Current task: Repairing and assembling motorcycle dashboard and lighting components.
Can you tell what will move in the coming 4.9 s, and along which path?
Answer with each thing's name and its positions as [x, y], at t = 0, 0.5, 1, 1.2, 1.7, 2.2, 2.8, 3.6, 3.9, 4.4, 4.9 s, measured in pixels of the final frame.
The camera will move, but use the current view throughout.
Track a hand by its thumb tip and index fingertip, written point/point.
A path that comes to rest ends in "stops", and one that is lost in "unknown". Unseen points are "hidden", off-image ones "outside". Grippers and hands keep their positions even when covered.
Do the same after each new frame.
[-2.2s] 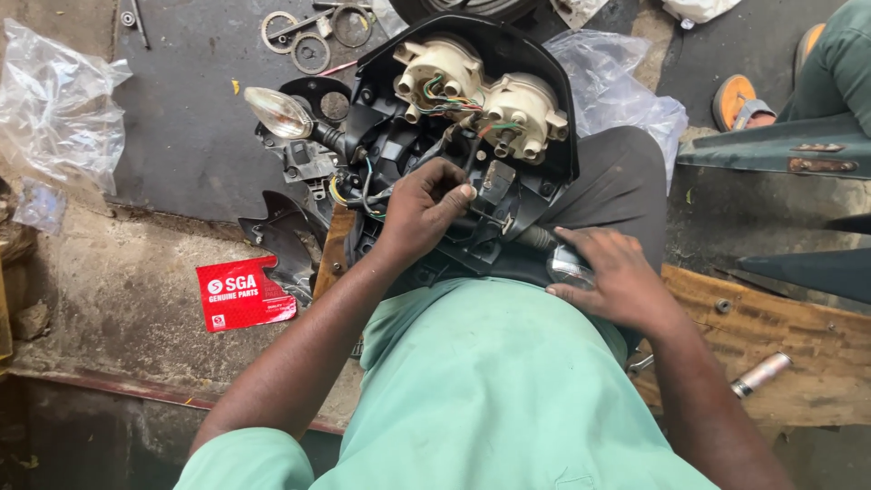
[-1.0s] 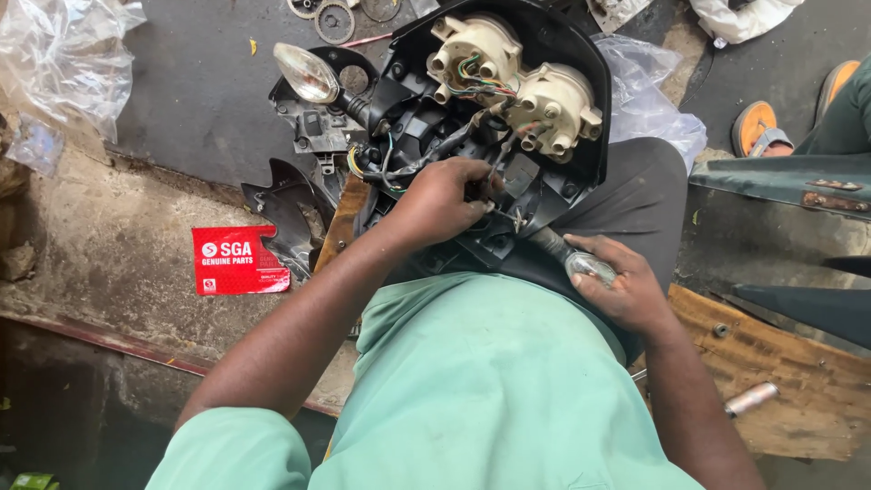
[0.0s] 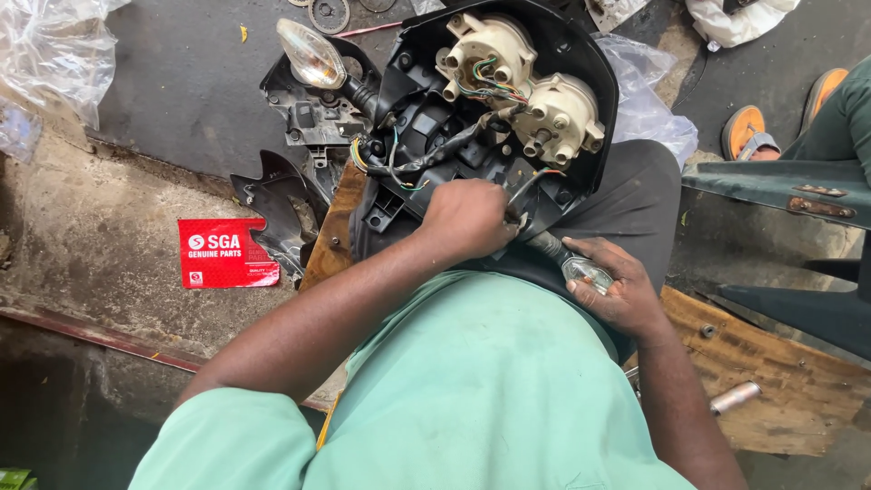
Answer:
black motorcycle dashboard assembly with gauges and indicators: [479, 139] [481, 136] [477, 135] [475, 131] [477, 131] [481, 130] [480, 132] [506, 144] [507, 145] [512, 134] [515, 143]
left hand: [511, 230]/[503, 219] [507, 226]/[514, 215] [507, 233]/[504, 223] [508, 232]/[500, 216] [498, 222]/[502, 214] [505, 223]/[504, 212] [513, 229]/[509, 219] [519, 233]/[524, 220] [516, 232]/[511, 218] [518, 227]/[521, 216] [523, 236]/[523, 223]

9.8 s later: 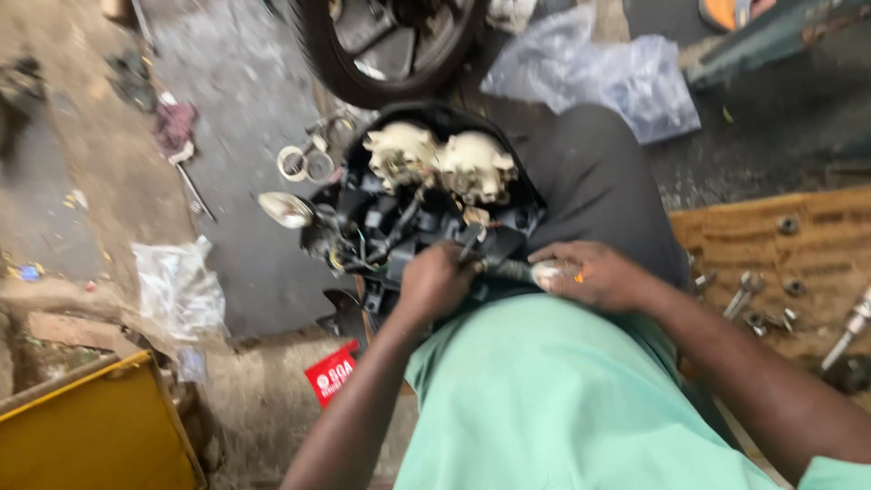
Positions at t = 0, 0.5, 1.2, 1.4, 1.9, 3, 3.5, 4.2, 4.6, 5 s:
black motorcycle dashboard assembly with gauges and indicators: [425, 207] [422, 202] [409, 203] [413, 204] [442, 225] [539, 197] [526, 187] [514, 179] stops
left hand: [482, 269]/[470, 265] [474, 271]/[474, 258] [410, 275]/[410, 256] [384, 269]/[384, 258] [371, 271]/[374, 259] [449, 142]/[445, 73] [410, 236]/[401, 229] [393, 198]/[384, 182] stops
right hand: [546, 287]/[535, 263] [537, 282]/[530, 258] [462, 174]/[462, 106] [461, 179]/[468, 105] [501, 281]/[523, 244] [440, 197]/[439, 174] [439, 183]/[426, 156] [428, 189]/[425, 169] [426, 189]/[425, 175] [422, 184]/[424, 173]

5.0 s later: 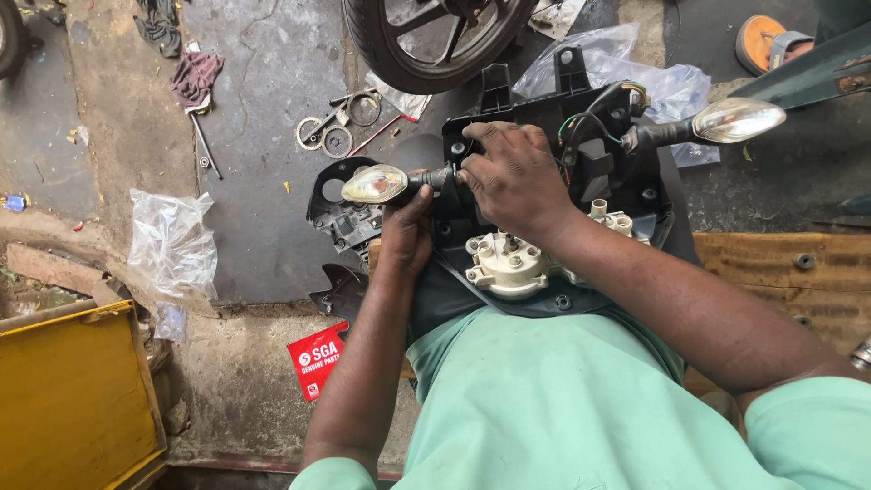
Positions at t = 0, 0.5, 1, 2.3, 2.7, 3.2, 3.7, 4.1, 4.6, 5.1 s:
black motorcycle dashboard assembly with gauges and indicators: [558, 191] [560, 190] [560, 190] [556, 192] [559, 192] [558, 192] [511, 196] [522, 188] [557, 198] [560, 198]
steel open-ended wrench: hidden hidden hidden hidden hidden hidden [783, 342] [783, 342] [743, 324] [631, 269]
left hand: [429, 191]/[422, 175] [429, 192]/[424, 173] [430, 191]/[425, 171] [439, 195]/[437, 173] [440, 193]/[439, 172] [440, 193]/[437, 170] [438, 194]/[439, 180] [443, 190]/[444, 181] [458, 199]/[445, 178] [459, 204]/[448, 181]
right hand: [464, 179]/[468, 167] [465, 186]/[468, 170] [469, 183]/[469, 166] [467, 189]/[466, 173] [467, 184]/[464, 171] [480, 181]/[478, 160] [603, 166]/[617, 147] [810, 305]/[818, 307] [731, 330]/[770, 332] unknown

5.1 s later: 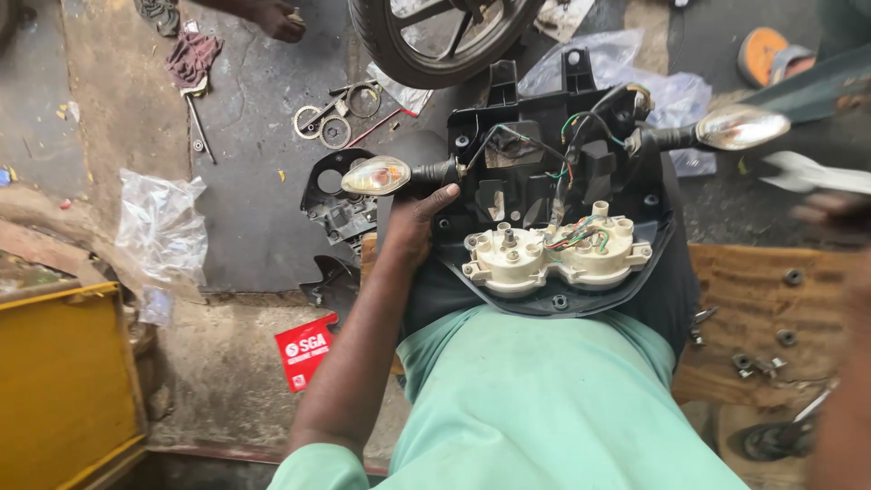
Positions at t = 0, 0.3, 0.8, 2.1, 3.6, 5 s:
black motorcycle dashboard assembly with gauges and indicators: [555, 193] [549, 187] [544, 187] [541, 193] [544, 194] [500, 174]
steel open-ended wrench: [618, 261] [487, 174] [456, 177] [455, 208] [476, 188] [827, 356]
left hand: [455, 192]/[445, 170] [449, 191]/[438, 169] [448, 190]/[442, 171] [433, 166]/[439, 167] [439, 166]/[445, 171] [407, 152]/[424, 150]

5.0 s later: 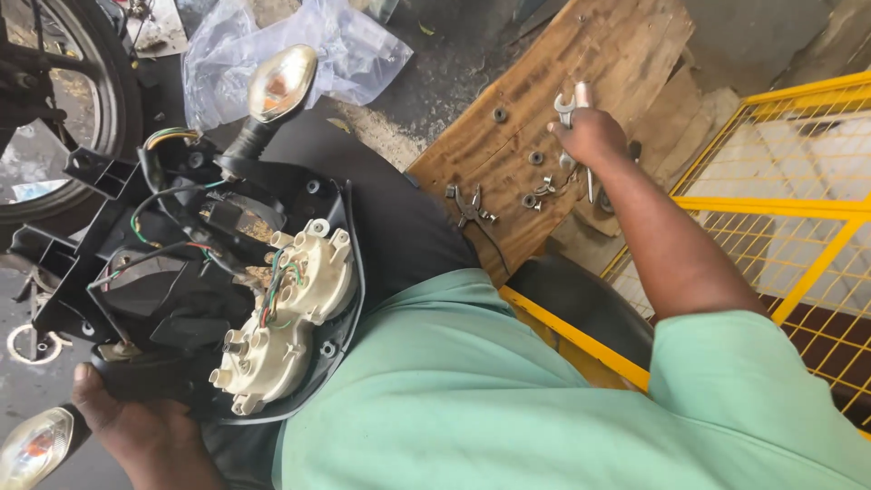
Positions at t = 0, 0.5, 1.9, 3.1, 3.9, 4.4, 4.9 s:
black motorcycle dashboard assembly with gauges and indicators: [211, 279] [209, 282] [235, 276] [226, 295] [215, 293] [253, 261] [217, 278]
steel open-ended wrench: [565, 131] [556, 124] [189, 27] hidden [548, 127] [559, 81] [398, 53]
left hand: [84, 379]/[112, 345] [83, 386]/[116, 352] [123, 360]/[148, 338] [138, 358]/[168, 331] [83, 381]/[110, 359] [126, 365]/[139, 338] [93, 372]/[124, 345]
right hand: [551, 125]/[572, 130] [583, 175]/[596, 170] [191, 59]/[185, 43] [14, 363]/outside [497, 186]/[502, 175] [543, 88]/[548, 79] [364, 54]/[358, 41]

